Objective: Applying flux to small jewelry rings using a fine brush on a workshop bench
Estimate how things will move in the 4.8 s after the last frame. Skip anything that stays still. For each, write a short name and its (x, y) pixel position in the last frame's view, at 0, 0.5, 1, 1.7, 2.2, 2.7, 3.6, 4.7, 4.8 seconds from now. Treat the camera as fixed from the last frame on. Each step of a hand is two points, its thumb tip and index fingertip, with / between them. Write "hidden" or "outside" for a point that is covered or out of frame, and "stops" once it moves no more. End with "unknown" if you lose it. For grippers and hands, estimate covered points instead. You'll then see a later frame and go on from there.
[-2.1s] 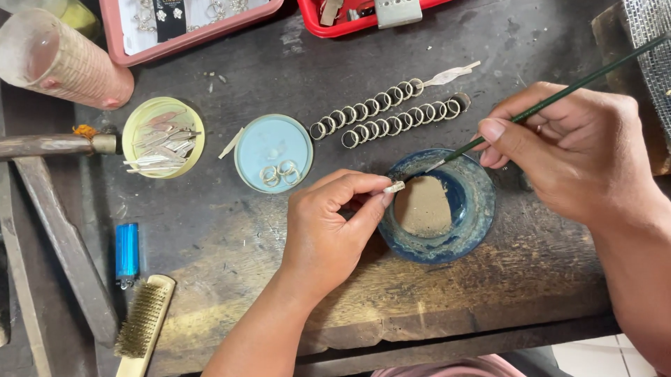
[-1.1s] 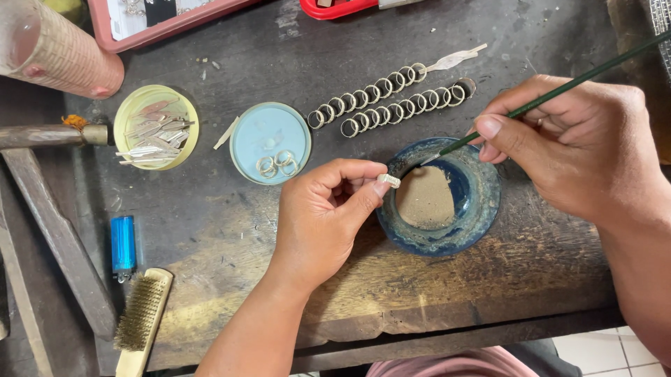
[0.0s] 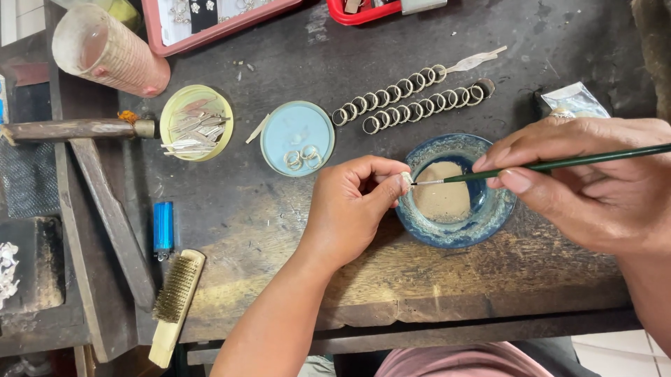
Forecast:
thin green paintbrush: (566, 162) (556, 167) (553, 168) (560, 166) (566, 156) (553, 136) (567, 102) (565, 174) (564, 174)
left hand: (405, 180)/(412, 176) (405, 179)/(412, 175) (406, 180)/(411, 176) (406, 181)/(411, 175) (407, 181)/(412, 173) (406, 184)/(409, 177) (409, 187)/(413, 190) stops
right hand: (505, 171)/(495, 163) (502, 171)/(493, 166) (505, 172)/(493, 163) (506, 166)/(495, 164) (524, 157)/(509, 153) (505, 169)/(505, 169) (512, 115)/(517, 126) (510, 178)/(501, 167) (507, 177)/(499, 167)

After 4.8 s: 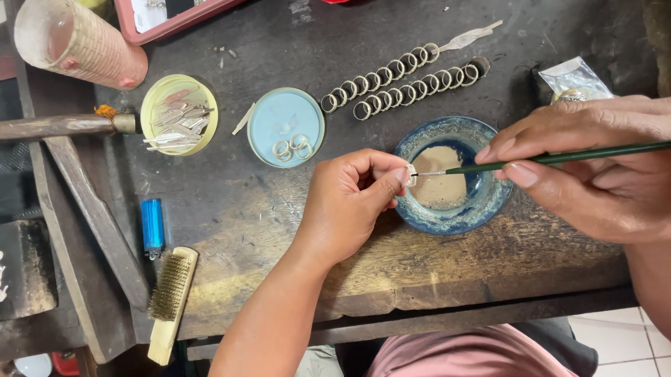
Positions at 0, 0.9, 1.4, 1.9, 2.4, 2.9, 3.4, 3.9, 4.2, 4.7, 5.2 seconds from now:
thin green paintbrush: (566, 157) (567, 157) (565, 162) (588, 143) (595, 138) (633, 134) (611, 121) (611, 108) (587, 112) (544, 112) (554, 92)
small silver ring: (410, 175) (410, 175) (410, 176) (410, 175) (408, 175) (407, 174) (402, 171) (397, 167) (396, 170) (405, 174) (409, 175)
left hand: (405, 174)/(412, 176) (408, 174)/(412, 177) (407, 175)/(412, 177) (406, 174)/(410, 170) (408, 173)/(409, 160) (407, 173)/(408, 157) (404, 172)/(402, 155) (397, 169)/(395, 150) (397, 169)/(396, 151) (405, 172)/(408, 162) (404, 175)/(409, 164)
right hand: (506, 162)/(497, 152) (517, 159)/(505, 149) (509, 165)/(505, 155) (531, 147)/(515, 139) (531, 141)/(525, 138) (531, 144)/(525, 142) (535, 141)/(528, 140) (537, 141)/(528, 142) (524, 148)/(516, 146) (497, 151)/(502, 152) (508, 196)/(510, 203)

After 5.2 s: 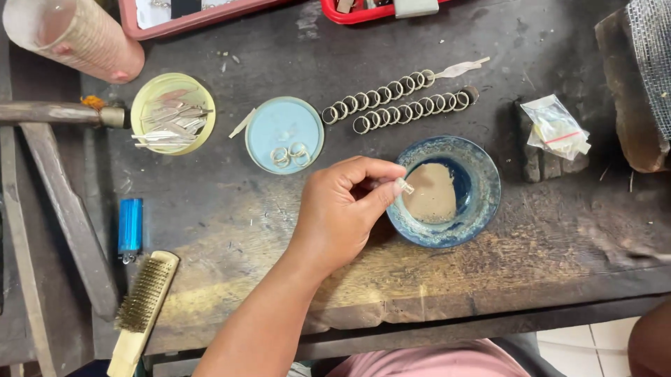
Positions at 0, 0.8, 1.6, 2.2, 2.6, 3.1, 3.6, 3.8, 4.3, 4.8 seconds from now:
thin green paintbrush: (536, 120) (550, 91) (550, 85) (549, 85) (558, 170) (542, 184) (544, 185) (543, 189) (542, 189) (544, 113)
right hand: (499, 208)/(500, 215) (508, 101)/(508, 109) (497, 108)/(502, 107) (504, 109)/(503, 109) (531, 177)/(521, 159) (495, 182)/(485, 170) (500, 187)/(491, 172) (496, 188)/(489, 173) (501, 186)/(493, 176) (508, 117)/(505, 122)

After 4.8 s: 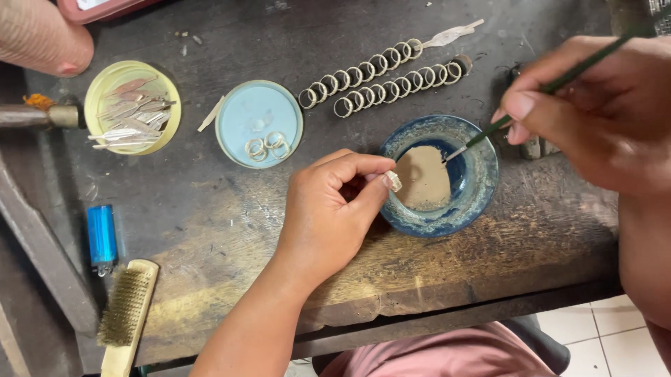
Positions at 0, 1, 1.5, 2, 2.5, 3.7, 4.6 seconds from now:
thin green paintbrush: (550, 88) (555, 163) (550, 177) (549, 180) (549, 179) (558, 105) (555, 91)
small silver ring: (393, 181) (395, 183) (394, 183) (395, 184) (395, 184) (405, 186) (405, 190)
left hand: (387, 178)/(397, 171) (388, 180)/(398, 173) (387, 180)/(399, 172) (388, 180)/(398, 172) (388, 180)/(398, 172) (400, 185)/(401, 187) (402, 189)/(401, 187)
right hand: (508, 95)/(504, 101) (523, 168)/(504, 152) (499, 178)/(490, 164) (501, 180)/(491, 170) (502, 178)/(493, 168) (515, 111)/(516, 129) (496, 108)/(498, 118)

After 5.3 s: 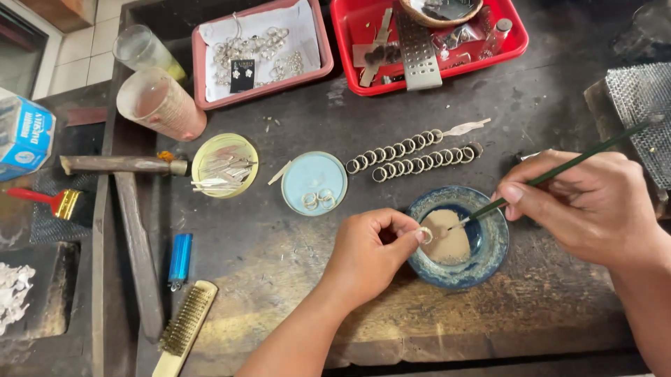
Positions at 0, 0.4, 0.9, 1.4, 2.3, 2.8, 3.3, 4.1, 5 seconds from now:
thin green paintbrush: (554, 173) (549, 218) (541, 225) (543, 227) (544, 231) (543, 232) (548, 234) (582, 207) (587, 204)
right hand: (506, 185)/(502, 190) (499, 217)/(501, 212) (490, 221)/(491, 215) (492, 220)/(492, 220) (493, 225)/(492, 218) (494, 222)/(493, 218) (493, 221)/(492, 221) (509, 208)/(510, 209) (537, 209)/(530, 209)

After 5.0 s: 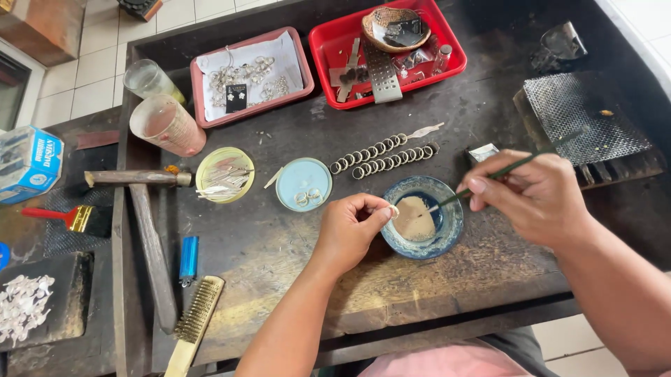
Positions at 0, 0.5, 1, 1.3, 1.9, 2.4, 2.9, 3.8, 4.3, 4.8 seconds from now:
thin green paintbrush: (501, 173) (522, 231) (520, 237) (522, 231) (518, 225) (545, 211) (508, 210) (499, 144) (487, 144) (483, 147)
left hand: (392, 212)/(392, 216) (401, 216)/(400, 220) (390, 211)/(394, 208) (391, 212)/(394, 207) (394, 216)/(397, 206) (399, 215)/(402, 206) (399, 220)/(401, 211) (394, 212)/(396, 204) stops
right hand: (470, 180)/(467, 182) (516, 223)/(510, 232) (514, 225)/(508, 232) (513, 225)/(508, 232) (510, 219)/(503, 226) (531, 210)/(525, 215) (477, 209)/(477, 212) (469, 152)/(467, 155) (459, 153)/(459, 158) (456, 156)/(458, 162)

